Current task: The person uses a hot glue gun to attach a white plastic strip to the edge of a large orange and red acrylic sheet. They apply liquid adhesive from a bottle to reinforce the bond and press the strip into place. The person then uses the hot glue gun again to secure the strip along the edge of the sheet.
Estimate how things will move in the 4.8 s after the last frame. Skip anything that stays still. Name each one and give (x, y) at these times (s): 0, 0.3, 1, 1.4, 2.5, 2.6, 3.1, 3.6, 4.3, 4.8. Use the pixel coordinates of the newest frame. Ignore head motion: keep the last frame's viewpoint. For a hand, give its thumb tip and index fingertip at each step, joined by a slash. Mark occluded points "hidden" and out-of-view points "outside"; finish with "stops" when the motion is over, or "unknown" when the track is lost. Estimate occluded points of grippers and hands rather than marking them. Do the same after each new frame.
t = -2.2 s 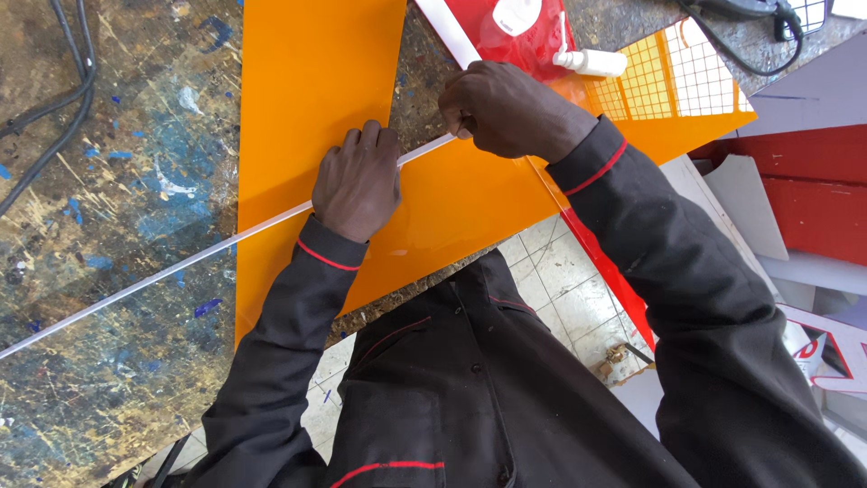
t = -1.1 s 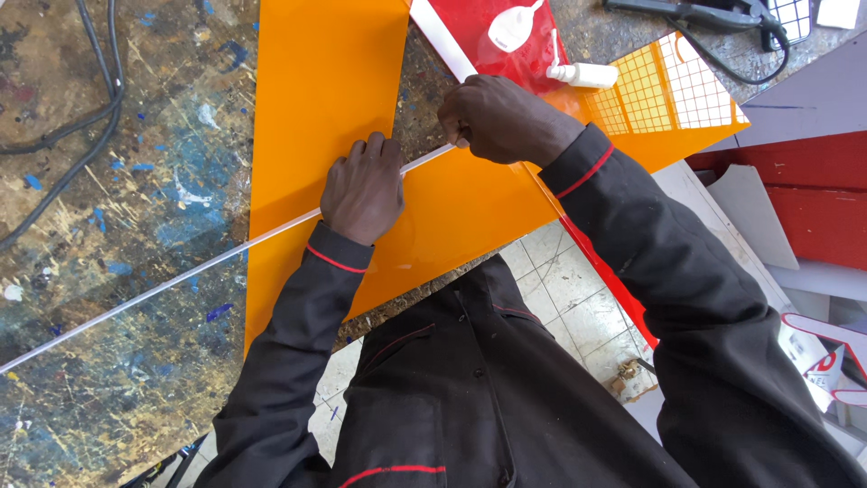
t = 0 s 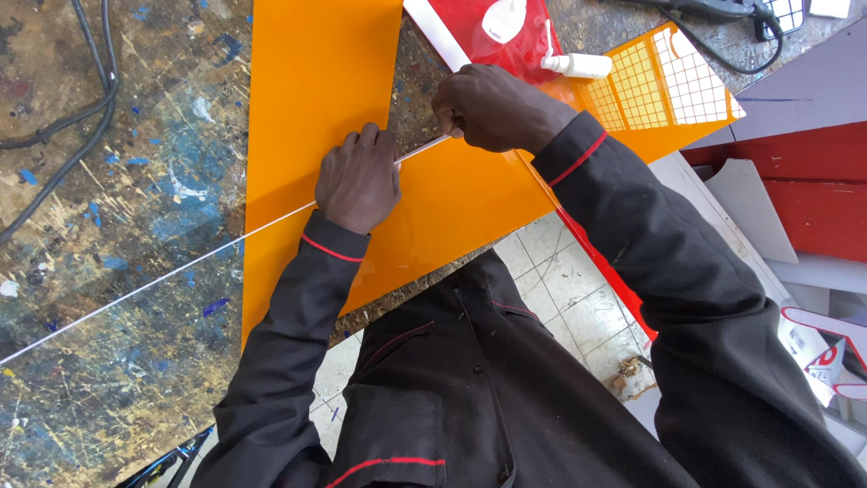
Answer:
long white plastic strip: (263, 226) (262, 229) (269, 226) (263, 228) (260, 232) (261, 233) (243, 242) (241, 245) (231, 248) (239, 241)
left hand: (396, 167)/(386, 153) (392, 164)/(387, 146) (416, 171)/(397, 155) (431, 145)/(413, 159) (437, 143)/(377, 154) (438, 144)/(387, 162) (394, 115)/(404, 135) (400, 118)/(390, 140) (399, 160)/(392, 153) (397, 165)/(383, 150)
right hand: (469, 118)/(458, 134) (466, 115)/(458, 132) (471, 116)/(461, 133) (463, 119)/(459, 133) (461, 116)/(459, 133) (462, 116)/(457, 132) (458, 121)/(451, 134) (461, 115)/(452, 136) (454, 115)/(440, 128) (457, 129)/(447, 139)

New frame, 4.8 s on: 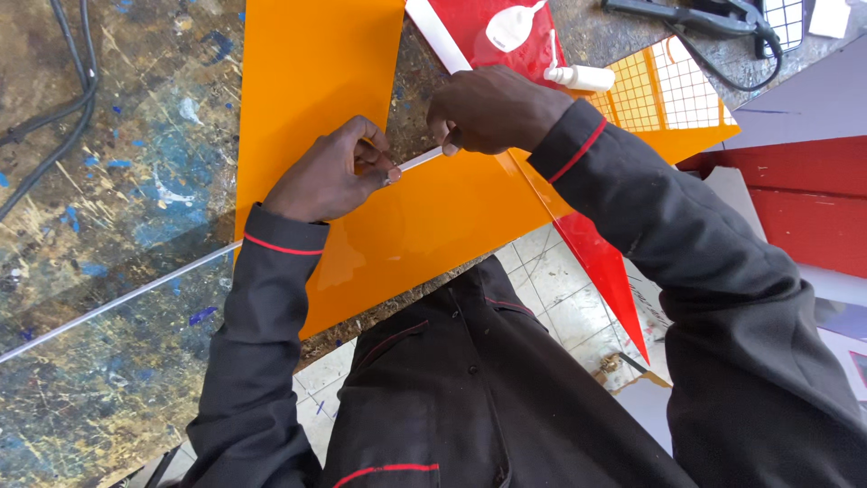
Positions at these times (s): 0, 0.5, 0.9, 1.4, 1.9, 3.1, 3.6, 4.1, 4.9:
black corded heating tongs: (702, 18) (702, 18) (702, 18) (702, 18) (705, 22) (521, 161) (455, 158) (438, 149) (406, 188)
long white plastic strip: (230, 248) (219, 249) (223, 261) (240, 278) (255, 275) (242, 234) (253, 226) (244, 227) (239, 241)
left hand: (398, 173)/(384, 156) (389, 162)/(385, 147) (390, 165)/(386, 150) (386, 179)/(376, 157) (377, 178)/(371, 163) (342, 188)/(345, 185) (329, 188)/(345, 188) (332, 183)/(346, 187) (335, 192)/(347, 189)
right hand: (460, 138)/(448, 147) (457, 134)/(445, 128) (533, 132)/(531, 122) (742, 24)/(712, 28) (744, 17)/(738, 39) (482, 224)/(489, 129) (435, 203)/(456, 153) (426, 211)/(453, 147) (385, 224)/(402, 170)

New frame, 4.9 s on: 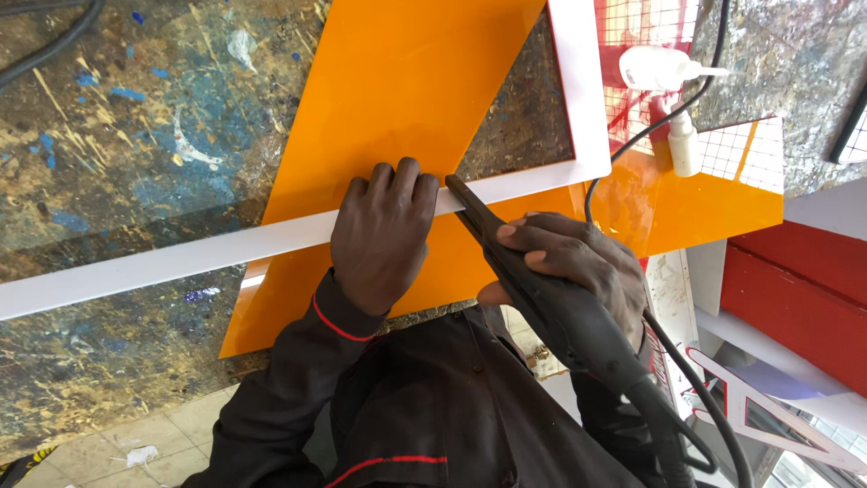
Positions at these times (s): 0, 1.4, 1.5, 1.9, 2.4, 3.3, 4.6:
black corded heating tongs: (553, 298) (553, 292) (552, 294) (554, 298) (549, 299) (544, 296) (511, 304)
long white plastic strip: (278, 239) (278, 237) (278, 238) (275, 237) (285, 234) (281, 232) (249, 198)
left hand: (398, 203)/(417, 207) (399, 208)/(421, 197) (403, 209)/(423, 195) (403, 202)/(425, 197) (435, 196)/(451, 179) (440, 215)/(445, 180) (432, 170)/(437, 153)
right hand: (482, 293)/(538, 259) (475, 287)/(536, 251) (475, 286)/(535, 249) (470, 288)/(532, 252) (477, 291)/(526, 252) (488, 255)/(509, 246) (470, 262)/(474, 264)

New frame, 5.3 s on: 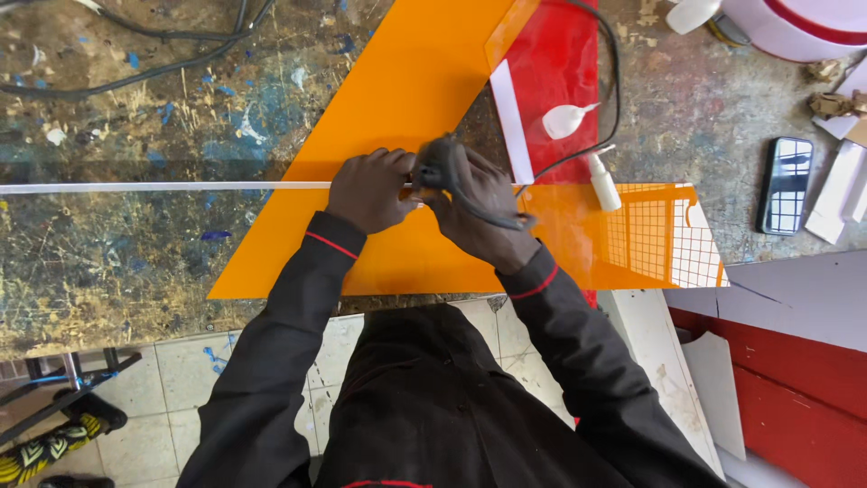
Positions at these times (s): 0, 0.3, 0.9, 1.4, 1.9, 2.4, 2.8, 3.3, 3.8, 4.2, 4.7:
long white plastic strip: (251, 186) (241, 187) (210, 185) (208, 189) (211, 197) stops
left hand: (421, 199)/(406, 180) (414, 202)/(407, 179) (412, 198)/(410, 172) (381, 187)/(386, 171) (378, 191)/(392, 181) (375, 197)/(395, 182) (393, 195)/(399, 182) (374, 203)/(383, 214) (375, 209)/(386, 207) (400, 211)/(392, 210) (408, 221)/(399, 221)
right hand: (422, 186)/(430, 149) (426, 195)/(436, 157) (423, 189)/(435, 147) (427, 188)/(437, 145) (424, 191)/(432, 162) (431, 189)/(442, 167) (432, 190)/(439, 166) (416, 198)/(431, 173) stops

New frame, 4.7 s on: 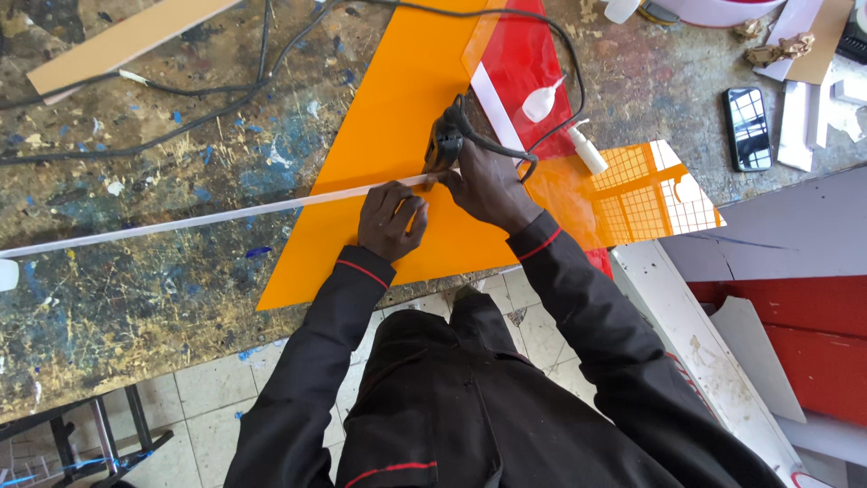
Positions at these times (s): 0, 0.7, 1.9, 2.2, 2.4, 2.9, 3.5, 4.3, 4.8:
left hand: (427, 204)/(420, 206) (408, 192)/(413, 185) (442, 195)/(405, 149) (437, 178)/(416, 140) (438, 181)/(411, 143) (432, 203)/(425, 180) (411, 193)/(417, 182) (412, 193)/(413, 175) (413, 195)/(413, 175)
right hand: (435, 170)/(441, 142) (429, 168)/(437, 123) (442, 174)/(447, 148) (436, 171)/(442, 144) (440, 174)/(444, 155) (441, 176)/(449, 155) stops

